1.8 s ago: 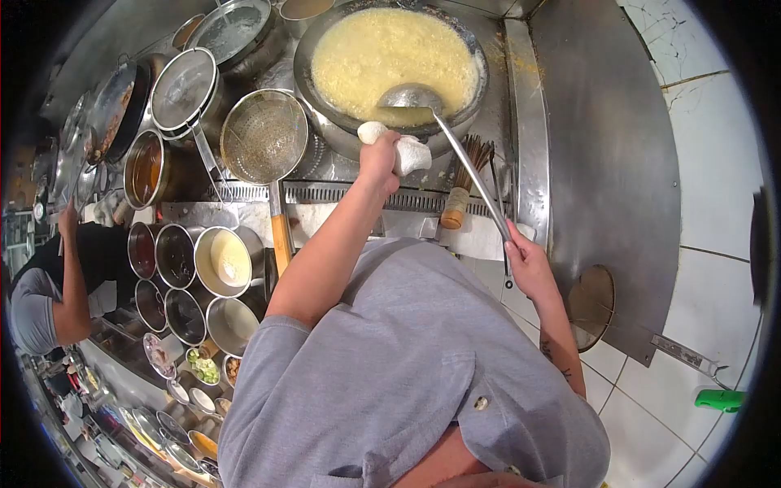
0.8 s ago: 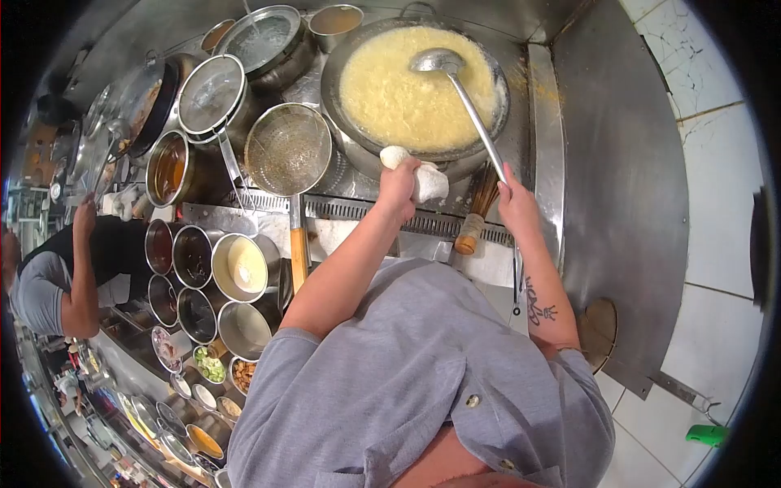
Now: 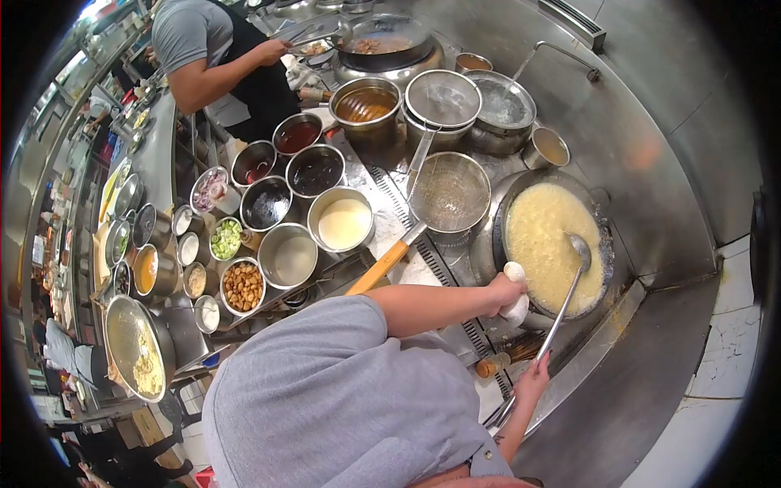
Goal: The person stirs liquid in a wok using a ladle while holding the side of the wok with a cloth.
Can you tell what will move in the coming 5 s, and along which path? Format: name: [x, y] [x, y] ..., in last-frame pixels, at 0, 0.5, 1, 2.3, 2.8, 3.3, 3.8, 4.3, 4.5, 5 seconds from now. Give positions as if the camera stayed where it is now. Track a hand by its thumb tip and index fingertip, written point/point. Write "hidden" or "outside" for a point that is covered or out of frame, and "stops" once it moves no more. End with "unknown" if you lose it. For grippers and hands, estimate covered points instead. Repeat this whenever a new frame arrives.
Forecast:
long steel ladle: [567, 299] [551, 325] [536, 341] [564, 283] [565, 277] [548, 288] [540, 313] [537, 337] [541, 344] [555, 314]
white cloth: [516, 299] [516, 302] [514, 303] [479, 305] [476, 306] [479, 311] [476, 305] [512, 301] stops
left hand: [527, 289]/[520, 286] [528, 290]/[524, 290] [526, 290]/[522, 292] [482, 292]/[493, 298] [482, 297]/[490, 303] [487, 308]/[494, 307] [485, 300]/[491, 301] [524, 283]/[520, 287] stops
right hand: [535, 361]/[548, 350] [511, 392]/[525, 381] [489, 421]/[512, 405] [529, 348]/[546, 338] [539, 346]/[558, 324] [519, 373]/[536, 346] [511, 404]/[532, 377] [501, 422]/[517, 409] [510, 428]/[520, 418] [524, 387]/[534, 379]

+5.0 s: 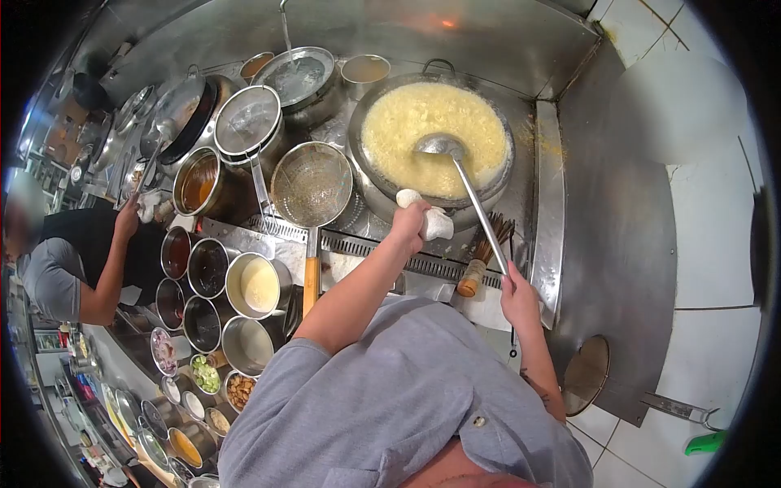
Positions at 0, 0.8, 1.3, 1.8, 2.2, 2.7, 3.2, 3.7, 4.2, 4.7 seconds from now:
long steel ladle: [475, 199] [459, 151] [449, 161] [451, 187] [462, 212] [485, 235] [482, 204] [472, 169] [454, 146] [451, 168]
right hand: [506, 280]/[510, 264] [487, 218]/[491, 200] [481, 228]/[486, 211] [487, 263]/[491, 244] [499, 301]/[502, 282] [526, 329]/[529, 306] [511, 286]/[516, 266] [500, 246]/[505, 225] [484, 213]/[490, 195] [479, 239]/[485, 217]

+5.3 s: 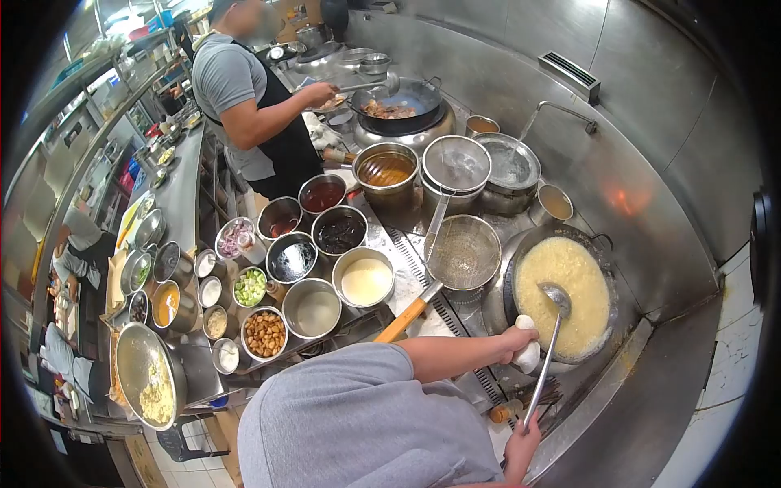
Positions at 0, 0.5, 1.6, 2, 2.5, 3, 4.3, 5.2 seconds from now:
long steel ladle: [548, 354] [547, 387] [580, 329] [584, 305] [562, 328] [550, 357] [572, 335] [569, 328]
white cloth: [527, 349] [528, 349] [517, 349] [470, 350] [476, 350] [471, 359] [527, 349] [527, 349]
left hand: [537, 336]/[535, 337] [537, 336]/[536, 339] [527, 337]/[529, 342] [472, 336]/[486, 341] [476, 347]/[487, 343] [478, 351]/[483, 355] [534, 336]/[531, 336] [534, 335]/[530, 336]
right hand: [520, 424]/[537, 410] [520, 458]/[527, 449] [559, 389]/[571, 380] [568, 358]/[579, 350] [546, 391]/[559, 380] [523, 429]/[535, 418] [551, 393]/[560, 384] [552, 386]/[560, 378]

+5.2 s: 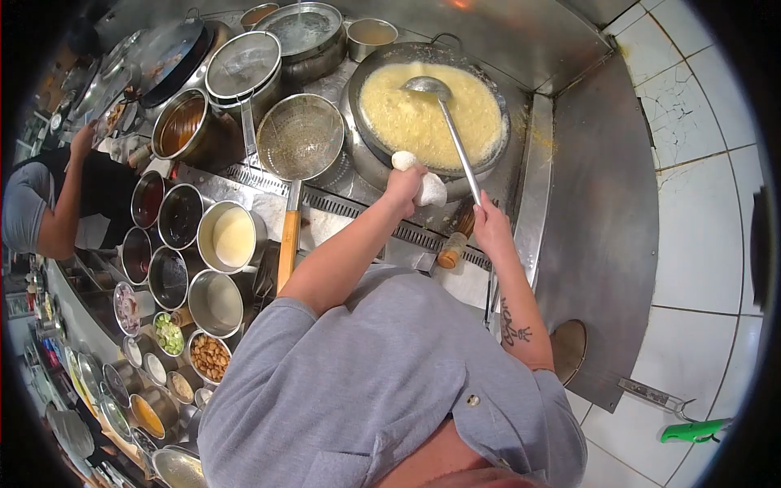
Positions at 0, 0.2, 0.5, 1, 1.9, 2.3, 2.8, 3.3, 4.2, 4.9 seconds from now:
long steel ladle: [456, 139] [457, 153] [458, 171] [465, 199] [477, 162] [481, 144] [474, 129] [470, 159] [461, 200] [441, 140]
white cloth: [426, 184] [426, 184] [426, 185] [426, 186] [423, 188] [423, 188] [423, 188] [361, 223] [369, 229] [339, 232]
left hand: [423, 168]/[421, 170] [423, 167]/[422, 170] [423, 167]/[422, 169] [423, 167]/[422, 168] [423, 168]/[422, 169] [423, 168]/[421, 169] [423, 168]/[424, 169] [356, 206]/[371, 203] [365, 219]/[376, 214] [337, 224]/[344, 215]
right hand: [478, 207]/[482, 193] [478, 224]/[482, 208] [479, 251]/[483, 234] [484, 289]/[489, 270] [489, 235]/[495, 220] [492, 208]/[497, 194] [485, 190]/[488, 176] [482, 227]/[487, 212] [489, 284]/[492, 265] [467, 213]/[470, 197]

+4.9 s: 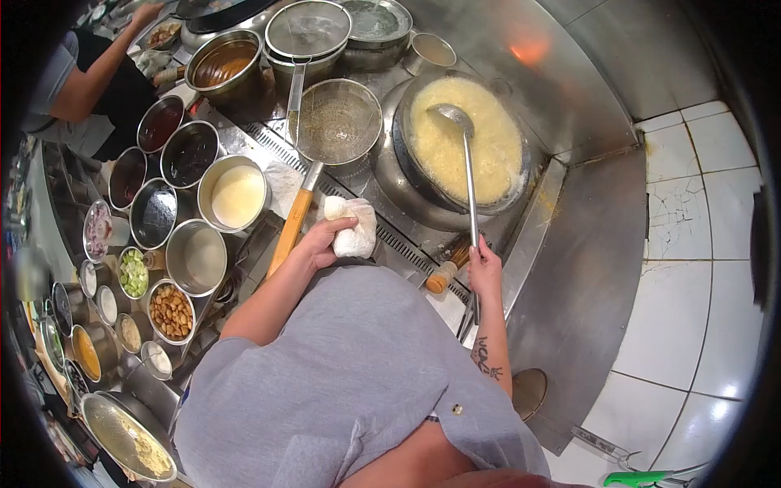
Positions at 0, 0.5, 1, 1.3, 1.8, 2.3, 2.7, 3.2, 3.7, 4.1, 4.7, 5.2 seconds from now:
long steel ladle: [470, 174] [480, 154] [479, 167] [474, 186] [470, 219] [486, 243] [492, 213] [496, 180] [491, 163] [493, 183] [483, 212] [486, 237]
white cloth: [354, 227] [357, 231] [361, 240] [371, 239] [438, 217] [445, 209] [445, 210] [445, 210] [445, 210] [446, 210] [447, 211] [435, 217]
large black wok: [464, 140] [464, 140] [464, 140] [464, 140] [464, 140] [464, 144] [466, 143] [466, 144] [468, 144] [470, 145] [470, 147] [481, 149]
left hand: [356, 220]/[362, 213] [360, 227]/[366, 216] [360, 227]/[370, 223] [374, 232]/[381, 227] [439, 190]/[443, 199] [452, 194]/[446, 194] [451, 195]/[446, 196] [450, 195]/[444, 195] [450, 195]/[445, 195] [452, 196]/[446, 195] [452, 195]/[447, 196] [440, 198]/[444, 201]
right hand: [471, 248]/[478, 234] [481, 218]/[488, 207] [481, 233]/[487, 223] [477, 257]/[484, 244] [468, 302]/[474, 288] [484, 326]/[491, 313] [488, 285]/[495, 273] [492, 243]/[499, 232] [489, 228]/[497, 215] [488, 248]/[496, 236] [479, 290]/[485, 276] [485, 327]/[488, 312]

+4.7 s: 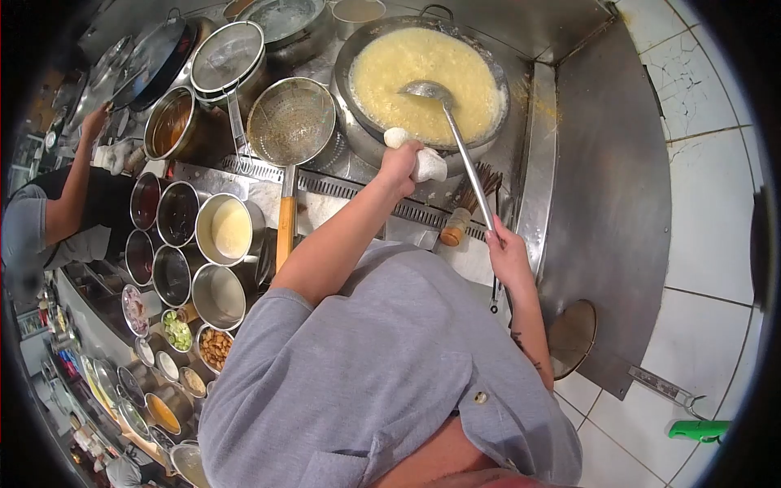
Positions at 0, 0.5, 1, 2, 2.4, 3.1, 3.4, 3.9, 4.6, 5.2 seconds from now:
long steel ladle: [463, 146] [476, 172] [479, 153] [476, 97] [470, 110] [462, 148] [458, 160] [439, 120] [441, 89] [445, 117]
white cloth: [425, 160] [410, 173] [418, 162] stops
left hand: [420, 143]/[420, 145] [406, 151]/[415, 152] [408, 135]/[416, 143] [417, 144]/[417, 146] stops
right hand: [489, 232]/[493, 214] [505, 272]/[506, 252] [503, 234]/[508, 218] [498, 162]/[502, 145] [488, 177]/[492, 161] [486, 236]/[491, 215] [489, 254]/[491, 231] [468, 201]/[471, 184] [464, 157]/[468, 141] [476, 190]/[480, 169]

